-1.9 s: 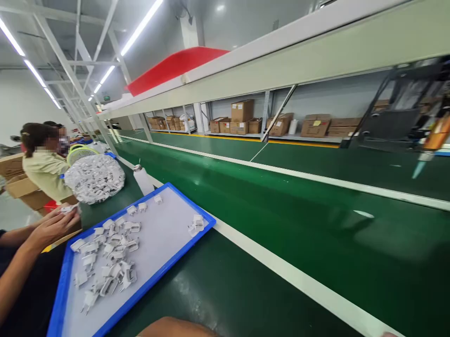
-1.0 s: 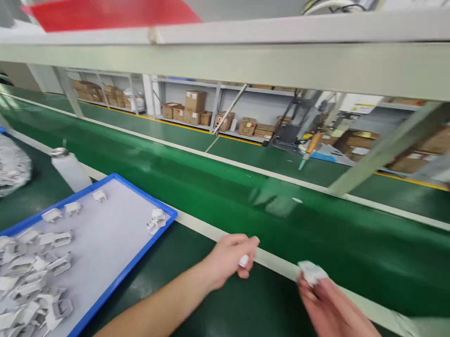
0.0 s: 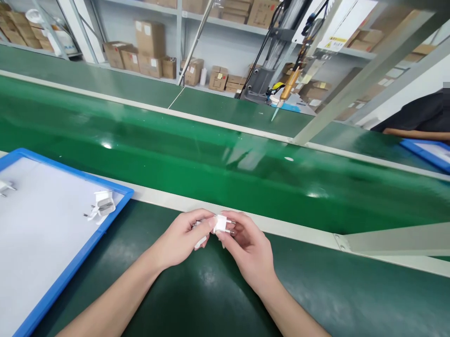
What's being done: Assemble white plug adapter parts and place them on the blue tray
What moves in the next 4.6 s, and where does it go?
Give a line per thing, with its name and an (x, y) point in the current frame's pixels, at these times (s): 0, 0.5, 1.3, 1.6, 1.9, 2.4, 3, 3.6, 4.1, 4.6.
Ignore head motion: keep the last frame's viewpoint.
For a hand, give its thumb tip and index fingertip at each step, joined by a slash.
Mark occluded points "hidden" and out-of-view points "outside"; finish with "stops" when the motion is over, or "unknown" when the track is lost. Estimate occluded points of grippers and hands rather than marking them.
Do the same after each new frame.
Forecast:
white two-pin plug adapter shell: (221, 224) (228, 229) (225, 235) (229, 239) (230, 243) (229, 236) (234, 230) (234, 240) (219, 216) (224, 238)
white two-pin plug adapter shell: (200, 239) (210, 232) (209, 236) (212, 239) (215, 242) (208, 238) (205, 243) (209, 227) (205, 229) (201, 232)
left hand: (218, 218)/(217, 231) (228, 230)/(225, 234) (229, 244)/(225, 236) (234, 252)/(227, 244) (239, 256)/(231, 244) (233, 242)/(224, 246) (219, 218)/(222, 238) (229, 227)/(218, 209) (227, 233)/(227, 212) (225, 247)/(225, 241)
right hand: (219, 232)/(220, 216) (236, 212)/(227, 214) (229, 225)/(222, 222) (236, 225)/(230, 222) (233, 227)/(236, 220) (241, 229)/(231, 221) (242, 218)/(234, 228) (210, 238)/(214, 228) (213, 219)/(219, 212) (227, 226)/(224, 225)

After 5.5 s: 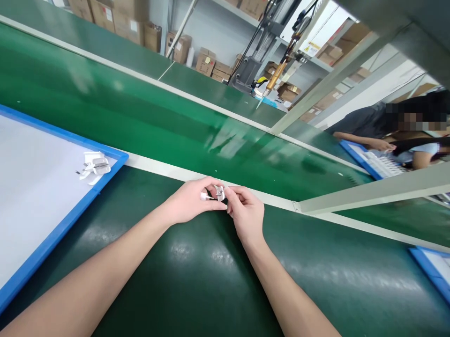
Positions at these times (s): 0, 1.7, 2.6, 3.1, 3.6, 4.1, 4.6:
white two-pin plug adapter shell: (220, 193) (208, 173) (137, 177) (64, 148) (91, 163) stops
white two-pin plug adapter shell: (206, 196) (195, 178) hidden hidden hidden (205, 193) (222, 186)
left hand: (226, 206)/(224, 192) (186, 150)/(191, 165) unknown
right hand: (225, 188)/(223, 194) (193, 144)/(200, 154) (127, 189)/(135, 178) (53, 156)/(49, 156) (138, 140)/(121, 132) (199, 204)/(199, 183) (213, 192)/(214, 179)

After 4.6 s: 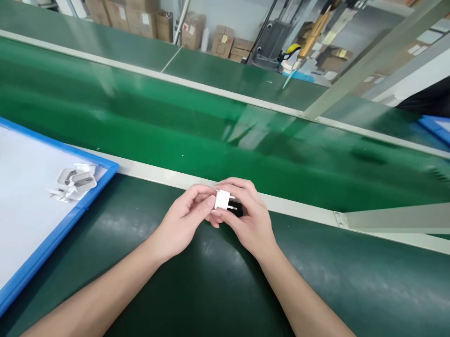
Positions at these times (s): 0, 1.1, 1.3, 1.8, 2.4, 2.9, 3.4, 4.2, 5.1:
white two-pin plug adapter shell: (223, 199) (218, 204) (211, 201) (213, 204) (209, 203) (212, 196) (172, 158) (47, 174) (47, 174)
left hand: (214, 195)/(219, 195) (208, 199)/(221, 199) (201, 189)/(208, 184) (215, 198)/(212, 187) (211, 190)/(208, 182) (218, 195)/(217, 187) (183, 148)/(175, 136) outside outside
right hand: (212, 207)/(213, 191) (222, 200)/(216, 192) (215, 204)/(213, 193) (213, 205)/(210, 195) (213, 208)/(208, 203) (214, 199)/(215, 190) (225, 183)/(227, 172) (208, 196)/(211, 183) (208, 192)/(210, 186)

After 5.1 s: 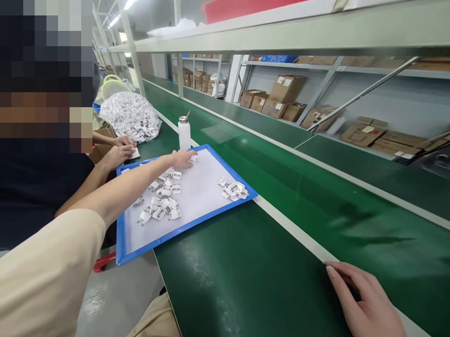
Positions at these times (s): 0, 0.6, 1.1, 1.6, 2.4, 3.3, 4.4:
white two-pin plug adapter shell: (194, 158) hidden hidden hidden (352, 279) (346, 283) (339, 276)
white two-pin plug adapter shell: hidden hidden hidden hidden (347, 311) (344, 308) (334, 294)
white two-pin plug adapter shell: hidden hidden hidden (405, 304) (353, 307) outside (374, 318)
left hand: (193, 166)/(196, 158) (196, 167)/(195, 164) (207, 163)/(201, 162) (404, 268)/(398, 293) (351, 259)/(358, 287) (363, 278)/(356, 291) (359, 268)/(347, 277)

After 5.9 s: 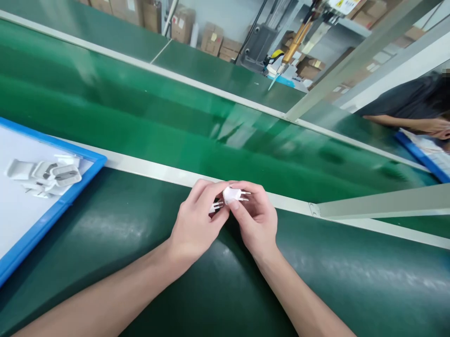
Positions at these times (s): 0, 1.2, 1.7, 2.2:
white two-pin plug adapter shell: (214, 206) (217, 186) (209, 176) (201, 167)
white two-pin plug adapter shell: (232, 195) hidden (93, 142) (64, 136)
left hand: (222, 201)/(231, 186) (224, 184)/(227, 185) unknown

